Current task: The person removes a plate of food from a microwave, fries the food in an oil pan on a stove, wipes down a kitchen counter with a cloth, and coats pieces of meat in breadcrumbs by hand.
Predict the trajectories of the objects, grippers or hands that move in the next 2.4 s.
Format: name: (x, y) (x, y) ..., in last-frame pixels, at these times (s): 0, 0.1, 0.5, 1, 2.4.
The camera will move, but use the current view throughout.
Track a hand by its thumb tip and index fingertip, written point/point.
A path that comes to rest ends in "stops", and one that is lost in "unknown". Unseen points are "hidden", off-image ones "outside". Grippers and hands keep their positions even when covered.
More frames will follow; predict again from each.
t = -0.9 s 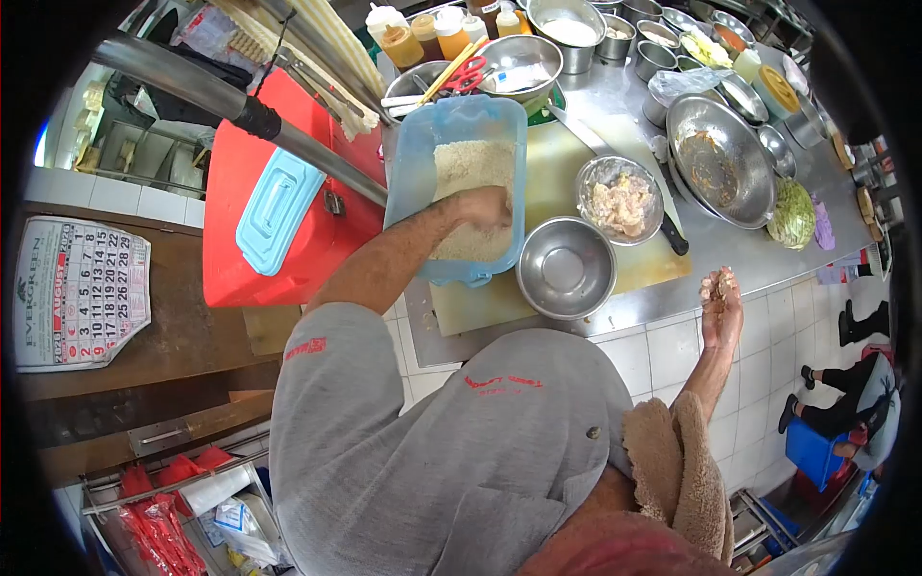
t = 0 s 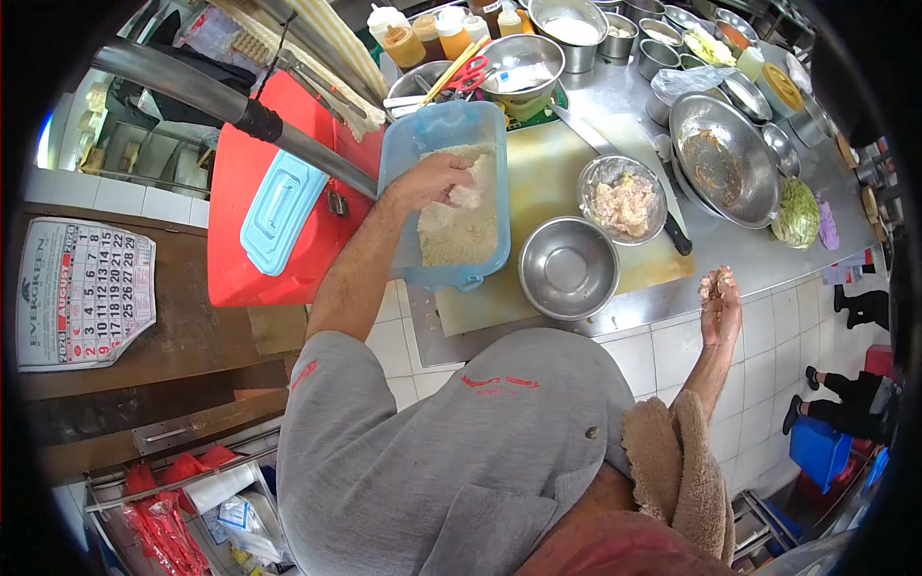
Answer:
left hand: (472, 185)/(473, 183) (460, 195)/(462, 183) (449, 204)/(454, 174) (480, 180)/(475, 188) (474, 194)/(482, 164)

